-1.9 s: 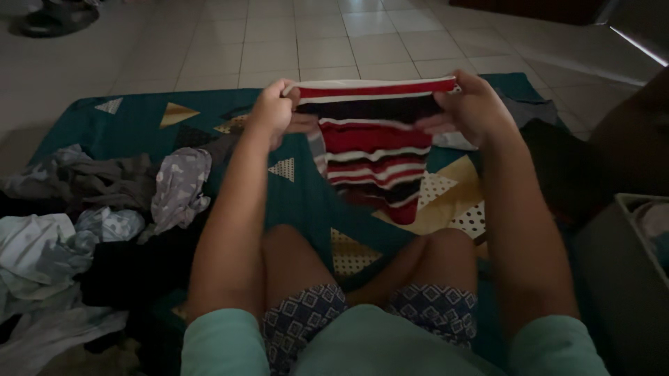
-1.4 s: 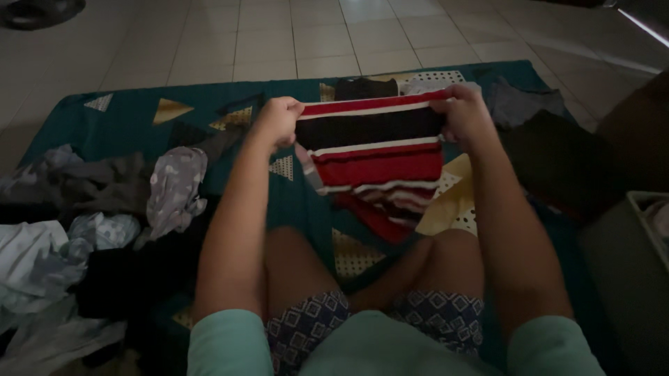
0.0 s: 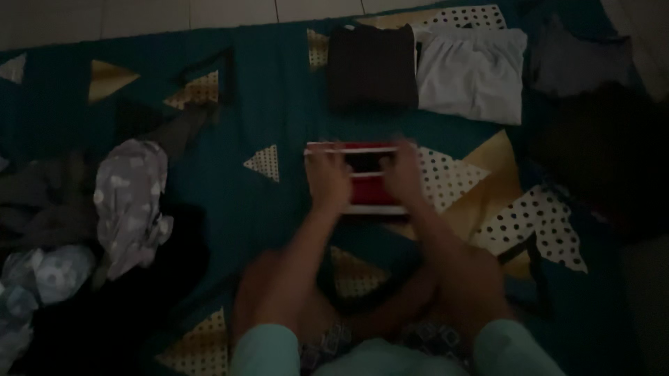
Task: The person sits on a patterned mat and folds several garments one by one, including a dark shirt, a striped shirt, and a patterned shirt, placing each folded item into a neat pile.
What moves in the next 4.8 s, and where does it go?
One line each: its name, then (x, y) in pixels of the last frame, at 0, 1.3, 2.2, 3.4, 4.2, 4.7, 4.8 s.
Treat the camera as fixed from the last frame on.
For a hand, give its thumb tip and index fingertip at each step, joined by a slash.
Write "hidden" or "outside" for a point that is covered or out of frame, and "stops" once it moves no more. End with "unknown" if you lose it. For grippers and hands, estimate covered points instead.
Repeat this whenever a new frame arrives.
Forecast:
red, black and white striped shirt: (363, 180) (435, 167) (539, 229) (537, 234) stops
navy snowman-print shirt: (131, 207) (131, 207) (131, 207) (121, 197) (313, 200) (349, 220) (352, 221)
left hand: (339, 157)/(331, 145) (391, 197)/(420, 176) (503, 244)/(481, 242) (122, 201)/(125, 203) (280, 187)/(278, 156) (372, 190)/(359, 178) (367, 182)/(359, 175)
right hand: (386, 159)/(394, 137) (472, 182)/(465, 175) (536, 243)/(562, 217) (208, 239)/(193, 222) (378, 97)/(376, 103) (376, 138)/(382, 121) (369, 149)/(372, 128)

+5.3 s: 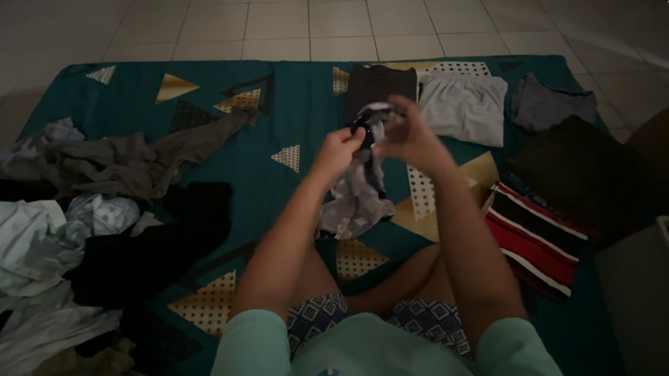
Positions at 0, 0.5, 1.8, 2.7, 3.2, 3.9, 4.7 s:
navy snowman-print shirt: (360, 178) (360, 172) (414, 169) (396, 194) (392, 208) (376, 187) (384, 193)
left hand: (365, 126)/(369, 142) (331, 127)/(339, 134) (350, 182)/(339, 164) (381, 206)/(378, 167) (391, 219)/(388, 193) (318, 167)/(330, 172) (377, 198)/(373, 181)
right hand: (380, 151)/(392, 102) (404, 133)/(406, 119) (497, 91)/(486, 91) (381, 141)/(379, 136) (391, 149)/(391, 148) (466, 119)/(462, 125) (354, 149)/(343, 144)

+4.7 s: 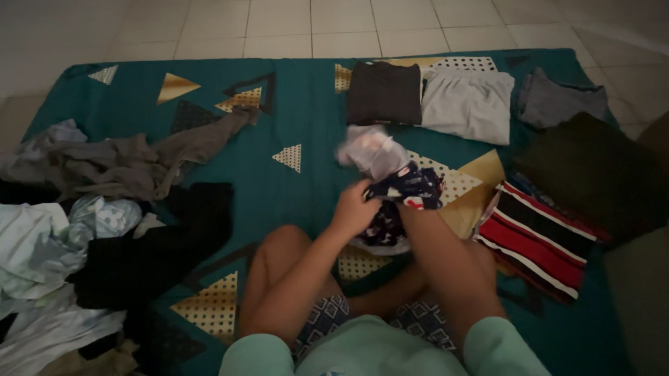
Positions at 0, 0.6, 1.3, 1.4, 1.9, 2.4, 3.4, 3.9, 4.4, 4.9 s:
navy snowman-print shirt: (389, 193) (357, 189) (351, 179) (349, 179) (343, 167) (349, 165) (328, 86) (329, 150) (343, 152) (356, 158)
left hand: (382, 199)/(379, 181) (293, 155)/(284, 162) (288, 208)/(293, 194) (295, 216)/(299, 199) (306, 210)/(295, 187) (289, 186)/(284, 183) (178, 65)/(169, 60) (185, 103)/(194, 104) (212, 137)/(221, 127) (245, 116)/(258, 125)
right hand: (359, 149)/(348, 143) (418, 152)/(416, 161) (412, 233)/(406, 219) (406, 233)/(395, 213) (414, 139)/(421, 132) (363, 165)/(364, 160) (486, 37)/(483, 24) (482, 129)/(480, 112) (517, 91)/(481, 104) (505, 77)/(447, 83)

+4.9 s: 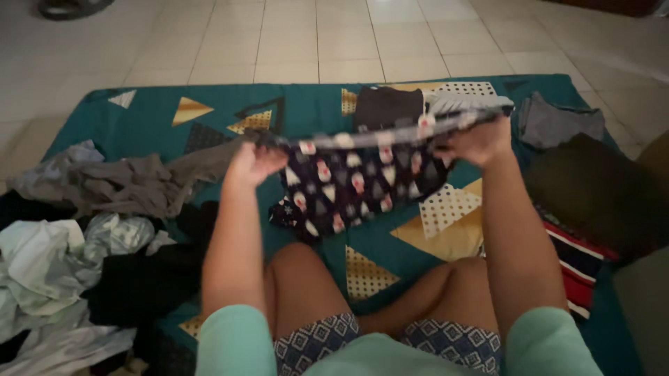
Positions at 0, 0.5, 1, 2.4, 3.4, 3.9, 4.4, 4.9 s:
navy snowman-print shirt: (361, 175) (346, 84) (350, 237) (337, 249) (347, 233) (311, 210) (306, 201) (339, 153)
left hand: (252, 138)/(265, 146) (156, 66)/(167, 72) (251, 282)/(252, 290) (241, 227)/(231, 224) (339, 138)/(337, 138) (252, 89)/(248, 99) (202, 80)/(202, 83) (182, 92)/(177, 92)
right hand: (499, 96)/(444, 103) (584, 50)/(547, 18) (458, 298)/(443, 289) (423, 248)/(414, 245) (420, 248)/(410, 240) (400, 204)/(394, 193) (408, 181)/(415, 172) (497, 111)/(508, 98)

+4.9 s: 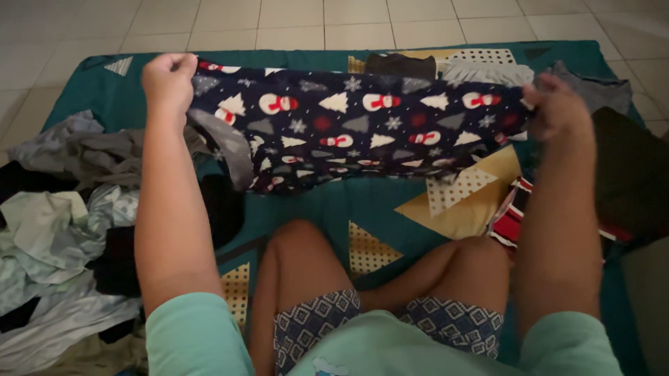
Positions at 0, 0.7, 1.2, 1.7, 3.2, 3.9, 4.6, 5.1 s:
navy snowman-print shirt: (355, 127) (364, 117) (373, 152) (367, 44) (363, 172) (367, 171) (376, 162) (372, 172)
left hand: (190, 55)/(184, 55) (157, 36)/(141, 12) (216, 73)/(202, 57) outside (320, 196)/(319, 188) (290, 196)/(282, 194) (292, 129)/(279, 129) (294, 109)/(294, 109)
right hand: (530, 87)/(543, 72) (563, 72)/(611, 38) (524, 84)/(537, 70) (575, 21)/outside (337, 167)/(343, 161) (319, 215)/(308, 214) (422, 134)/(426, 124) (453, 117)/(458, 119)

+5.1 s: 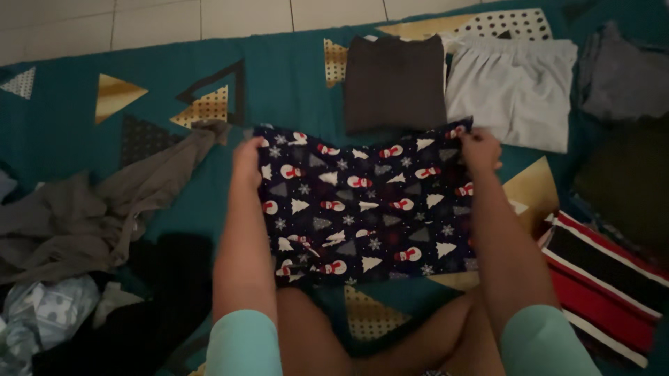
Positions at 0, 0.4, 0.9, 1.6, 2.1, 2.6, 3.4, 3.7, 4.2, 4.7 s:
navy snowman-print shirt: (366, 207) (370, 202) (366, 229) (365, 227) (362, 226) (367, 228) (362, 234) (362, 232) (367, 227) (373, 228)
left hand: (259, 136)/(261, 131) (245, 124)/(240, 115) (231, 236)/(241, 230) (223, 182)/(226, 192) (241, 188)/(227, 177) (279, 226)/(273, 219) (261, 252)/(267, 242) (265, 245)/(256, 238) (260, 216)/(249, 206) (264, 213)/(250, 198)
right hand: (465, 130)/(471, 129) (491, 126)/(498, 111) (492, 203)/(486, 199) (482, 173)/(494, 178) (487, 176)/(500, 179) (350, 203)/(346, 191) (319, 232)/(315, 226) (316, 234)/(316, 227) (315, 201)/(320, 194) (314, 197)/(317, 180)

